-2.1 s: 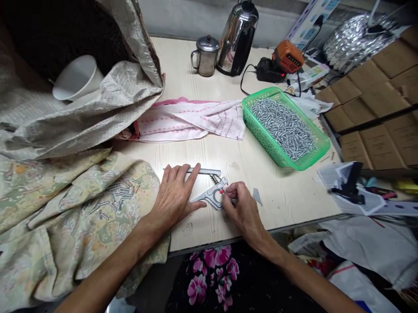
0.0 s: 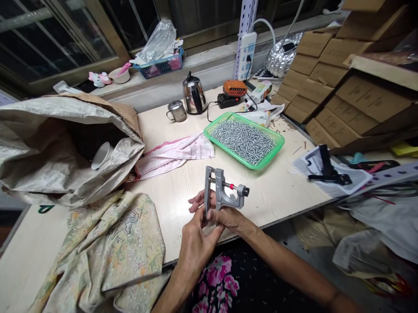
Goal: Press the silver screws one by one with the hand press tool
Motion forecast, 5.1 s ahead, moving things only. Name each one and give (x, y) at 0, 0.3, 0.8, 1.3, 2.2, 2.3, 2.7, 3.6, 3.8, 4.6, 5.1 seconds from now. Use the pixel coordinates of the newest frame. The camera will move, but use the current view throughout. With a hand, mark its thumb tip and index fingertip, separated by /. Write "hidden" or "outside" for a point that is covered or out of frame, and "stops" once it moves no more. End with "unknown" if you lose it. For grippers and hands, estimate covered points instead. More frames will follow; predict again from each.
silver hand press pliers: (218, 193) (215, 193) (198, 191) (186, 197) (168, 202) (168, 202) (181, 198) (189, 215) stops
left hand: (220, 223)/(214, 208) (217, 221)/(219, 221) (207, 219)/(195, 213) (170, 220)/(172, 233) (150, 229)/(153, 241) (150, 229)/(154, 242) (168, 223)/(175, 233) (130, 219)/(135, 216) (137, 217)/(142, 215) (178, 201)/(174, 208) (179, 199)/(178, 207)
right hand: (206, 218)/(196, 203) (193, 204)/(200, 205) (190, 205)/(193, 208) (186, 211)/(192, 211) (201, 167)/(200, 169) (211, 154)/(210, 155) (203, 193)/(205, 190) (203, 208)/(206, 211) stops

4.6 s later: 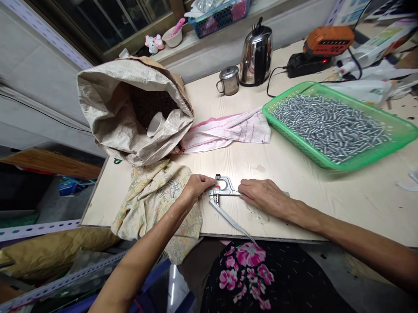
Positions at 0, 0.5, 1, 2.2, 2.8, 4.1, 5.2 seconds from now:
silver hand press pliers: (225, 197) (226, 195) (226, 195) (224, 192) (224, 190) (231, 179) (231, 187)
left hand: (220, 180)/(215, 186) (222, 179)/(219, 186) (219, 179)/(218, 184) (219, 176)/(216, 184) (204, 182)/(207, 184) (219, 188)/(216, 192) (231, 201)/(224, 204)
right hand: (243, 193)/(245, 197) (244, 193)/(245, 197) (244, 194)/(245, 197) (231, 212)/(233, 206) (251, 199)/(232, 187) (247, 180)/(239, 182) (248, 191)/(238, 189)

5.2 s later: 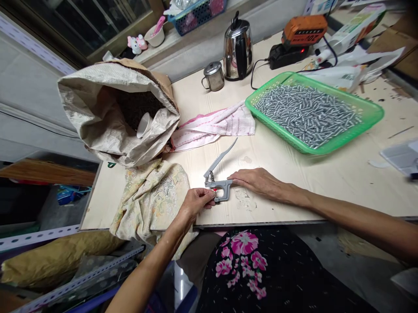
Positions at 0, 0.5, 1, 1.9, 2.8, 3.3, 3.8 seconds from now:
silver hand press pliers: (219, 180) (220, 181) (221, 184) (222, 187) (235, 184) (232, 183) (216, 191)
left hand: (219, 193)/(215, 196) (218, 194)/(213, 200) (221, 200)/(212, 206) (215, 198)/(211, 205) (242, 188)/(238, 181) (239, 188)/(233, 178) (208, 201)/(201, 208)
right hand: (234, 182)/(227, 182) (233, 185)/(231, 183) (233, 190)/(229, 176) (236, 188)/(233, 177) (241, 188)/(242, 180) (238, 188)/(239, 180) (228, 199)/(232, 194)

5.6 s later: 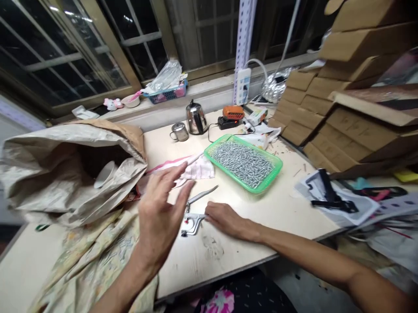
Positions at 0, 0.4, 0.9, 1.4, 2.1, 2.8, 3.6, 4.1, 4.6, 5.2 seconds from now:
silver hand press pliers: hidden (196, 216) (196, 217) (191, 225) (190, 227) (191, 230) (192, 232) (193, 231) (204, 228) (205, 228)
left hand: (193, 180)/(188, 163) (122, 242)/(127, 241) (137, 240)/(142, 241) (181, 241)/(181, 242) (183, 243)/(183, 248) (185, 244)/(182, 255) (184, 248)/(182, 257) (185, 247)/(184, 257) (204, 237)/(204, 213) (206, 230)/(206, 227)

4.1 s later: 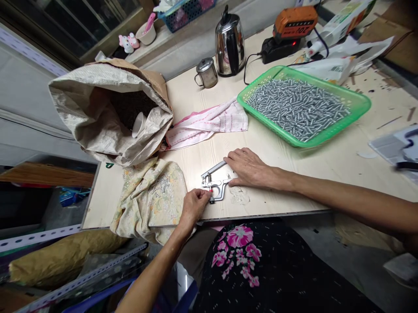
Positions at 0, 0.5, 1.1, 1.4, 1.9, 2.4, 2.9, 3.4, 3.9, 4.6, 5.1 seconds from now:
silver hand press pliers: (217, 180) (228, 179) (230, 179) (217, 179) (215, 186) (222, 174) (222, 174) (225, 173) (222, 174) (223, 180) (228, 190)
left hand: (210, 192)/(209, 199) (228, 186)/(229, 166) (231, 181)/(230, 178) (241, 208)/(237, 185) (190, 207)/(193, 204) (165, 189)/(167, 188) (164, 189)/(164, 193) (164, 189)/(166, 192) (205, 188)/(204, 188) (216, 189)/(213, 192) (218, 192)/(212, 195)
right hand: (229, 183)/(229, 166) (239, 186)/(234, 170) (236, 177)/(238, 177) (232, 170)/(229, 163) (226, 192)/(232, 193) (232, 181)/(238, 181) (231, 181)/(227, 162) (237, 180)/(237, 167) (231, 179)/(237, 174) (235, 182)/(236, 178) (240, 181)/(245, 180)

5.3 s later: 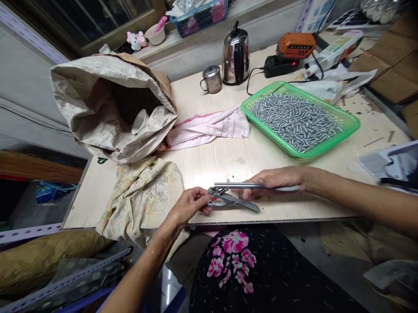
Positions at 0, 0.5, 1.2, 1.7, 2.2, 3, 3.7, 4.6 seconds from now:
silver hand press pliers: (230, 196) (236, 207) (234, 205) (232, 203) (230, 201) (231, 199) (222, 191) (210, 178)
left hand: (217, 197)/(211, 201) (217, 199)/(214, 201) (216, 203)/(215, 205) (213, 203)/(214, 205) (213, 202)/(212, 206) (217, 200)/(217, 202) (231, 198)/(223, 190) (215, 182)/(206, 176)

